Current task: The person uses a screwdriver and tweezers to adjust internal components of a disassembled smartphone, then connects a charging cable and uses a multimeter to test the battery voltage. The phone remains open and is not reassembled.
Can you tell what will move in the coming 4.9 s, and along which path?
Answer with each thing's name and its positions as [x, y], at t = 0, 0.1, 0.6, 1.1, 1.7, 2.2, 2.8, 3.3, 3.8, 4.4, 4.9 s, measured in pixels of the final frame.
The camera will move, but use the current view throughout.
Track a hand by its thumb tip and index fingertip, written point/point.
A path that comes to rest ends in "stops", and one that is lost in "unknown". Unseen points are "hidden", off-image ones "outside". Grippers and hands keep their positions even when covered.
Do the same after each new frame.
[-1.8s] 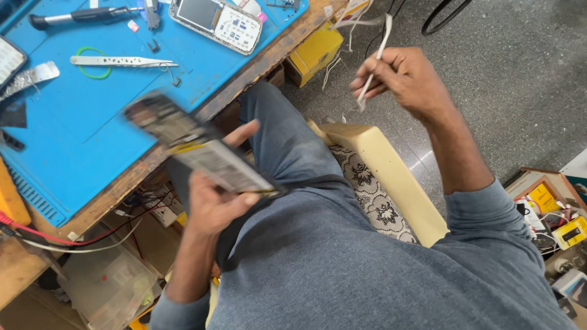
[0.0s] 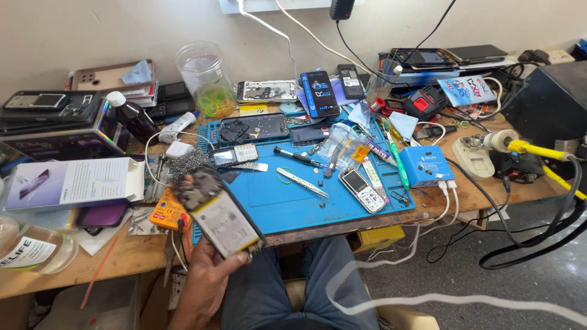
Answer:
opened smartphone: [218, 213] [213, 205] [250, 182] [259, 190] [256, 191] [256, 189] [272, 183] [273, 186] [278, 186] [261, 182] [255, 195]
white multi-head charging cable: [367, 284] [400, 276] [341, 249] [321, 241] [323, 249] [322, 250] [314, 272] [314, 274] [316, 277] [302, 262] [328, 315]
left hand: [246, 254]/[235, 224] [243, 243]/[231, 214] [273, 212]/[265, 195] [278, 213]/[272, 200] [285, 219]/[275, 205] [287, 221]/[279, 206] [291, 227]/[283, 201] [288, 230]/[284, 204] [290, 233]/[287, 205] [287, 223]/[277, 199] [291, 229]/[273, 205]
right hand: [534, 284]/[534, 280] [509, 263]/[509, 259] [334, 219]/[329, 214] [302, 227]/[302, 217] [298, 231]/[300, 221] [295, 234]/[300, 221] [301, 226]/[303, 199] [296, 228]/[297, 202] [298, 230]/[298, 210] [303, 235]/[300, 215] [294, 249]/[285, 221]

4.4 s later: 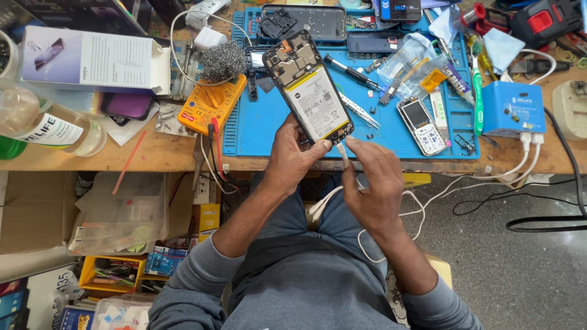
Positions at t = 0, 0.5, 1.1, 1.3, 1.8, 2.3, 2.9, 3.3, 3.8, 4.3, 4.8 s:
opened smartphone: [308, 90] [301, 104] [375, 79] [400, 61] [343, 80] [348, 107] [380, 122] [407, 193] [423, 287] [436, 258] [432, 258]
white multi-head charging cable: [347, 188] [367, 244] [356, 154] [367, 168] [353, 179] [370, 218] [371, 208] [392, 268] [404, 312] [414, 287] [414, 290]
left hand: [330, 143]/[323, 114] [334, 151]/[319, 120] [358, 119]/[343, 79] [359, 123]/[356, 109] [334, 141]/[332, 133] [341, 169]/[340, 156] [377, 170]/[375, 155] [414, 245]/[409, 207] [474, 319]/[480, 302] [478, 276]/[481, 260] [477, 280]/[474, 260]
right hand: [347, 160]/[353, 136] [336, 173]/[335, 140] [378, 118]/[399, 113] [374, 125]/[391, 115] [347, 142]/[361, 128] [358, 173]/[374, 160] [368, 168]/[378, 155] [385, 226]/[397, 211] [399, 285]/[415, 279] [411, 263]/[424, 254] [411, 267]/[423, 256]

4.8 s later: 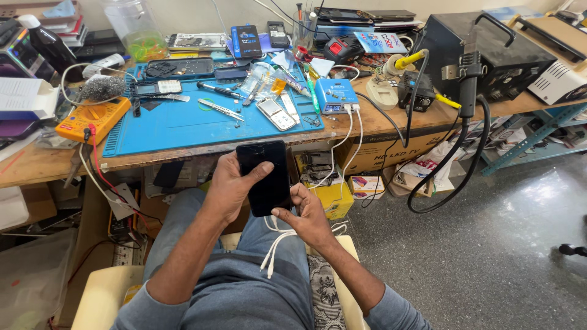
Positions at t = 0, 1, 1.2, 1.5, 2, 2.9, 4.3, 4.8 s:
opened smartphone: [266, 178] [275, 170] [295, 159] [293, 158] [286, 162] stops
white multi-head charging cable: [283, 237] [287, 232] [294, 230] stops
left hand: [275, 159]/[275, 149] [281, 157]/[282, 140] [294, 181]/[291, 167] [298, 186]/[293, 177] [294, 189]/[290, 183] [296, 189]/[290, 186] stops
right hand: [273, 212]/[281, 199] [281, 204]/[291, 194] [290, 196]/[300, 184] [290, 191]/[298, 180] [286, 194]/[292, 183] stops

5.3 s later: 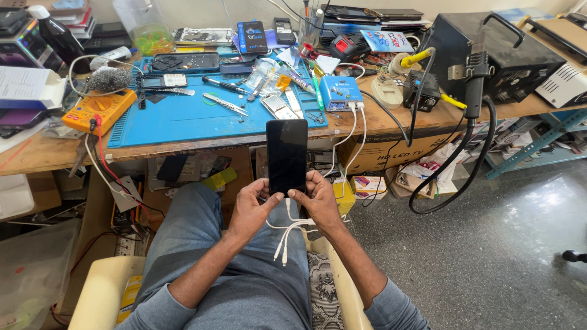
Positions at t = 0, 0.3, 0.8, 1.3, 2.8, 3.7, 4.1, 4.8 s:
opened smartphone: [287, 157] [287, 156] [288, 156] [280, 158] [252, 165] [181, 101] [184, 98] [180, 95]
white multi-head charging cable: [295, 224] [295, 223] [296, 223] [297, 227] [311, 235] [218, 196] stops
left hand: [295, 185]/[290, 184] [294, 185]/[290, 183] [294, 185]/[290, 183] [304, 204]/[276, 161] [284, 184]/[264, 153] [188, 124]/[163, 85] [181, 127]/[169, 87] [179, 120]/[180, 96]
right hand: [285, 188]/[291, 176] [286, 187]/[292, 174] [285, 186]/[291, 174] [294, 187]/[302, 181] [288, 189]/[288, 173] [240, 97]/[237, 89] [199, 83]/[185, 72] [195, 83]/[182, 77]

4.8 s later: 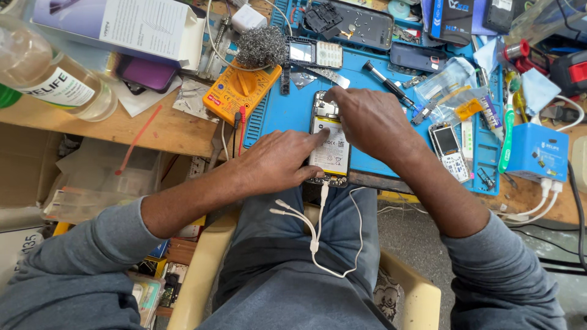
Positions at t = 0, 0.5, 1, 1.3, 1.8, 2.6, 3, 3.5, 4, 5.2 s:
opened smartphone: [330, 139] [325, 132] [323, 124] [315, 92] stops
orange multimeter: [241, 90] [241, 90] [241, 90] [241, 90] [253, 64] [258, 74] [259, 78] [255, 79] [253, 74] [280, 31]
red and black multimeter probe leads: [239, 136] [239, 136] [239, 136] [239, 136] [239, 136] [239, 136] [277, 152] [257, 129] [257, 129] [292, 144]
steel wool ball: [261, 47] [261, 47] [261, 47] [261, 47] outside outside stops
left hand: [320, 173]/[326, 131] [319, 170]/[324, 126] [315, 163]/[313, 122] [278, 144]/[274, 122] [258, 120]/[238, 79] [259, 175]/[246, 154] [270, 184]/[273, 172] [243, 145]/[224, 113] [250, 95]/[243, 67] [284, 189]/[282, 175]
right hand: [347, 115]/[333, 98] [353, 108]/[344, 95] [354, 116]/[357, 112] [360, 99]/[360, 92] outside [257, 71]/[267, 69] [279, 67]/[279, 48] [254, 86]/[249, 34] [253, 86]/[264, 81] [290, 49]/[289, 27]

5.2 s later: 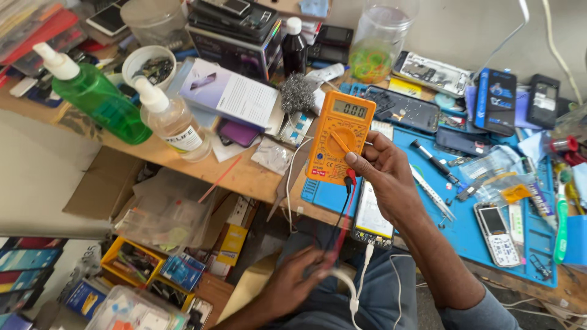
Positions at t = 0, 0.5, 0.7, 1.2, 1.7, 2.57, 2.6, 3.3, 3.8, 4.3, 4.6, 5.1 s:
orange multimeter: [340, 138] [328, 163] [316, 162] [312, 164] [312, 164] [312, 164] [312, 164] [313, 148] [339, 179] [322, 221] [336, 230] [332, 242]
red and black multimeter probe leads: [339, 234] [288, 241] [264, 274] [309, 289] [280, 268] [282, 257] [284, 257] [311, 208] [388, 256] [345, 282] [349, 271] [357, 276]
left hand: [325, 272]/[324, 257] [217, 245]/[223, 239] [187, 254]/[192, 251] outside [236, 246]/[240, 238] [298, 264]/[330, 241] [305, 265]/[334, 238] [306, 171]/[296, 153] [326, 204]/[316, 176] [311, 226]/[313, 202] [326, 241]/[326, 211] [327, 263]/[323, 231]
right hand: [349, 156]/[348, 135] [339, 169]/[338, 152] [324, 172]/[331, 155] [272, 282]/[251, 260] [319, 210]/[322, 171] [321, 264]/[311, 248] [323, 267]/[312, 249] [338, 189]/[329, 172] [388, 196]/[389, 198] [335, 224]/[342, 215] [356, 237]/[359, 225] [353, 235]/[351, 219]

